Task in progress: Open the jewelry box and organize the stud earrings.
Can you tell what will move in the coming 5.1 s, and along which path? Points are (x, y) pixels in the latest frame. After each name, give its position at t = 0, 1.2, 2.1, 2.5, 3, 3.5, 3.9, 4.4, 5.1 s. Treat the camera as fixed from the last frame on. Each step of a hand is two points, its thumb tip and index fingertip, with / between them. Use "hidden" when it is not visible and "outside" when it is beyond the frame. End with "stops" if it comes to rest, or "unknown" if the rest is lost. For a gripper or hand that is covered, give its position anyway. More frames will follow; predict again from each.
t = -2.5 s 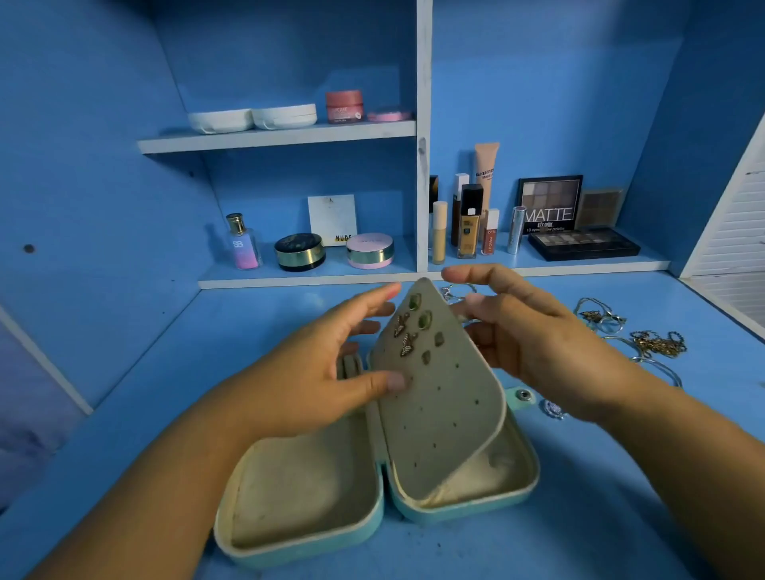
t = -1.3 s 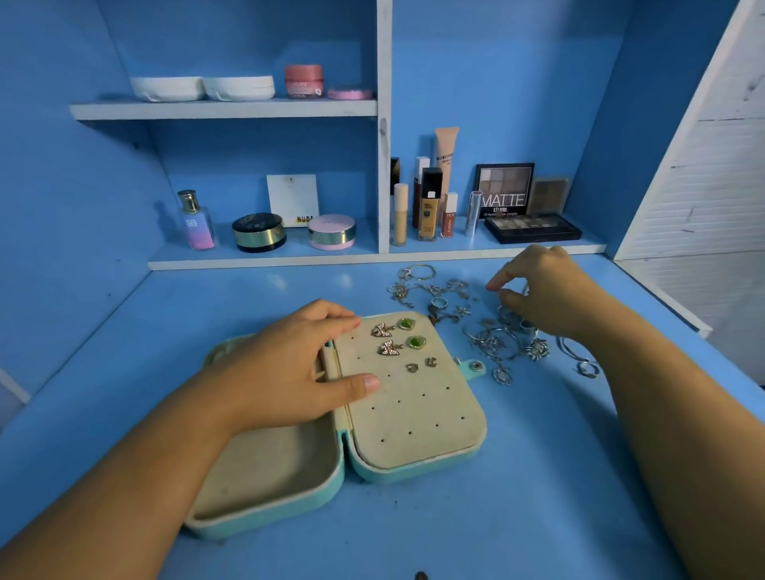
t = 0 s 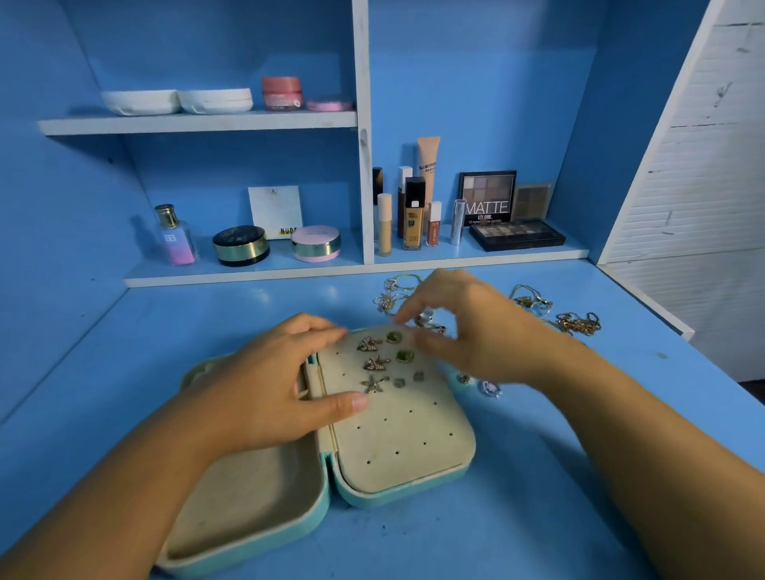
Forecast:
beige perforated earring panel of the jewelry box: (396, 410) (396, 410) (396, 410) (396, 410) (396, 410) (398, 409) (399, 404) (398, 397) (362, 380)
silver starfish stud earring: (374, 384) (373, 396) (356, 366) (359, 363) (358, 361) (364, 373) (365, 387) (372, 383) (348, 372)
left hand: (366, 406)/(362, 324) (377, 389)/(383, 390) (367, 377)/(372, 366) (360, 367)/(371, 357) (354, 354)/(366, 351) (361, 360)/(369, 360) (363, 373)/(367, 384) (371, 375)/(369, 367) (350, 381)/(343, 285)
right hand: (407, 331)/(394, 321) (488, 293)/(503, 299) (488, 291)/(505, 293) (486, 282)/(492, 283) (414, 315)/(411, 326) (407, 316)/(407, 326) (404, 305)/(404, 317) (398, 292)/(401, 301) (398, 289)/(387, 297)

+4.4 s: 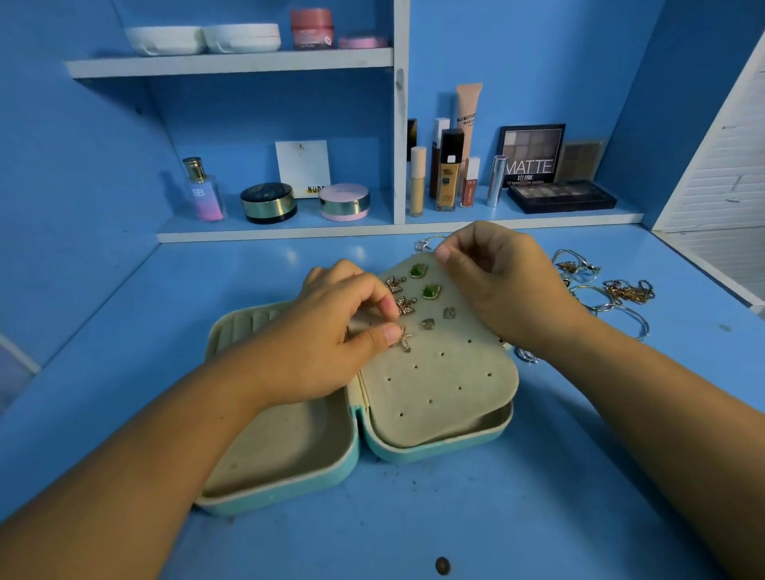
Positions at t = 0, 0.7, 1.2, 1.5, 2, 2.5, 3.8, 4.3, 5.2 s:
beige perforated earring panel of the jewelry box: (434, 352) (400, 330) (359, 330) (353, 330) (359, 334) (358, 331) (365, 335) stops
silver starfish stud earring: (404, 340) (377, 326) hidden hidden hidden hidden (353, 332) stops
left hand: (403, 331)/(401, 323) (381, 336)/(375, 238) (346, 346)/(354, 257) (345, 336)/(353, 255) (345, 344)/(350, 254) (345, 334)/(340, 239) stops
right hand: (434, 246)/(436, 256) (438, 236)/(425, 246) (419, 328)/(415, 328) (438, 298)/(430, 302) (424, 327)/(416, 324) (410, 303)/(409, 307) (371, 317)/(368, 331) (368, 324)/(367, 334) (359, 335)/(362, 328)

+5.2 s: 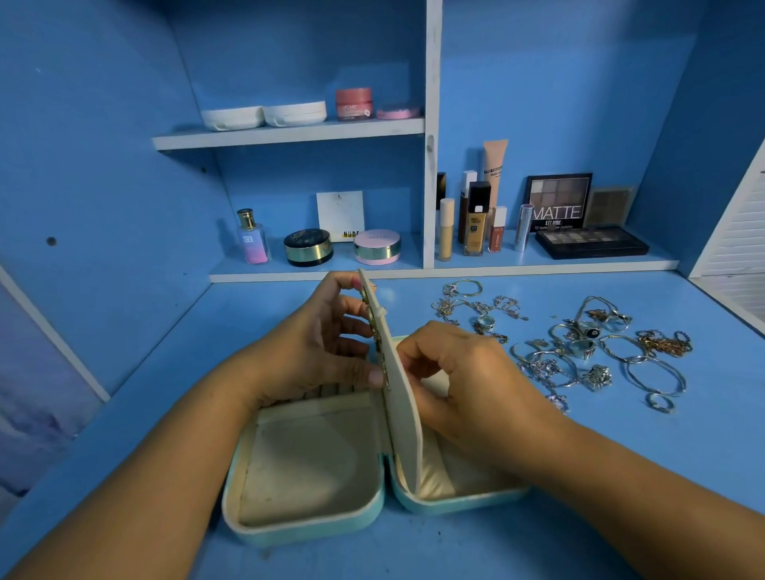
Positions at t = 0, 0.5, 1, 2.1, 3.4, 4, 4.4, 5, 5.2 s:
beige perforated earring panel of the jewelry box: (398, 384) (429, 384) (454, 401) (456, 417) stops
silver starfish stud earring: (386, 380) (407, 376) (432, 397) stops
silver bangle bracelet: (599, 312) (599, 312) (599, 312) (593, 313) (579, 295) (625, 301) (623, 346) stops
left hand: (376, 380)/(375, 293) (404, 387)/(406, 297) (421, 402)/(407, 320) (419, 400)/(410, 327) (418, 401)/(411, 326) (423, 397)/(413, 326) (415, 402)/(411, 327) stops
right hand: (389, 382)/(392, 376) (435, 321)/(422, 285) (489, 345)/(456, 303) (588, 302)/(598, 306) (579, 265)/(589, 290) (634, 259)/(643, 268) (578, 283)/(580, 278) (550, 321)/(553, 326) (549, 337)/(555, 338)

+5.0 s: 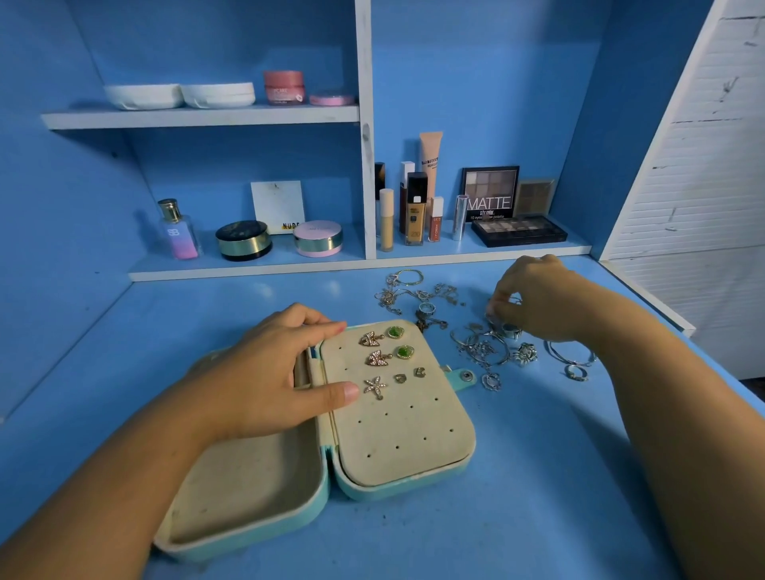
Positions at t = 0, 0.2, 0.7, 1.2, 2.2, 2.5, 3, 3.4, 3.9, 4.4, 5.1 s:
silver starfish stud earring: hidden hidden (474, 296) (383, 379) (386, 382) (384, 386) (375, 388) (344, 346) (350, 357) (355, 379) (352, 383)
left hand: (357, 393)/(353, 318) (357, 391)/(351, 320) (359, 391)/(352, 320) (358, 389)/(353, 317) (380, 394)/(400, 368) (384, 398)/(401, 373) (380, 376)/(378, 380) (349, 350)/(348, 350) (348, 368)/(360, 352) (352, 379)/(356, 377) (348, 381)/(352, 383)
right hand: (483, 305)/(487, 310) (483, 320)/(489, 321) (468, 279)/(473, 290) (377, 372)/(382, 377) (489, 319)/(496, 320) (488, 321)/(497, 321) (457, 299)/(460, 300) (463, 284)/(466, 287) (415, 314)/(414, 324) stops

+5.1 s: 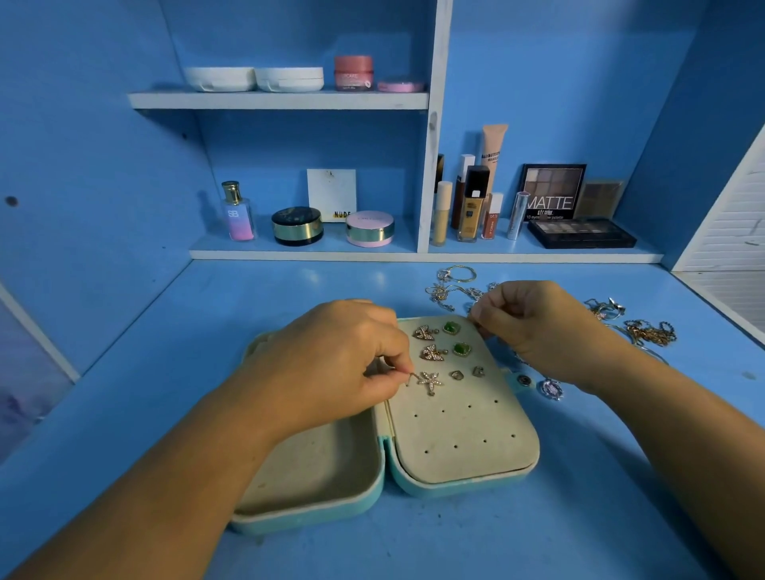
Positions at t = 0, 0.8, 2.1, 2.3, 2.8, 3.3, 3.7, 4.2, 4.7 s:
beige perforated earring panel of the jewelry box: (460, 401) (437, 368) (408, 372) (408, 373) (399, 374) (399, 373) (398, 373) (402, 372) (442, 376)
silver starfish stud earring: (410, 375) (398, 379) (393, 382) (392, 382) (389, 383) (389, 382) (389, 383) (391, 383) (403, 384)
left hand: (407, 373)/(409, 375) (398, 379)/(403, 276) (390, 386)/(395, 300) (390, 384)/(391, 302) (386, 377)/(382, 300) (387, 379)/(380, 302) (388, 378)/(382, 300) (390, 382)/(383, 302) (403, 388)/(410, 298)
right hand: (471, 306)/(467, 322) (482, 270)/(469, 284) (403, 362)/(401, 389) (403, 364)/(401, 389) (405, 366)/(404, 388) (406, 366)/(406, 380) (403, 387)/(401, 383) (401, 380)/(401, 382) (492, 244)/(450, 263)

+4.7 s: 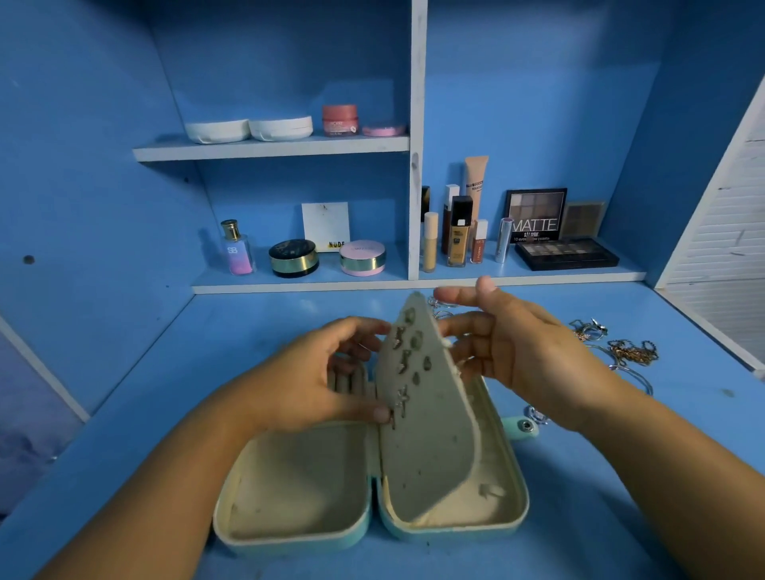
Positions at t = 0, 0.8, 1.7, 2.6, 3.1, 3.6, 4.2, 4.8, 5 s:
beige perforated earring panel of the jewelry box: (426, 408) (451, 425) (451, 425) (451, 425) (452, 419) (451, 412) (452, 410) (451, 406) (442, 400)
tiny silver stud earring: hidden hidden (482, 323) (381, 352) (381, 351) (389, 350) (393, 355) (393, 354) hidden
left hand: (392, 419)/(397, 331) (396, 400)/(401, 354) (402, 390)/(400, 348) (379, 351)/(380, 355) (376, 354)/(379, 357) (381, 352)/(376, 360) (388, 353)/(384, 361) (381, 359)/(395, 354) (400, 373)/(395, 350)
right hand: (465, 284)/(431, 299) (528, 307)/(518, 292) (480, 319)/(483, 325) (450, 333)/(446, 316) (451, 328)/(449, 338) (448, 317)/(438, 316) (447, 315)/(439, 313) (455, 310)/(440, 307) (459, 304)/(435, 295)

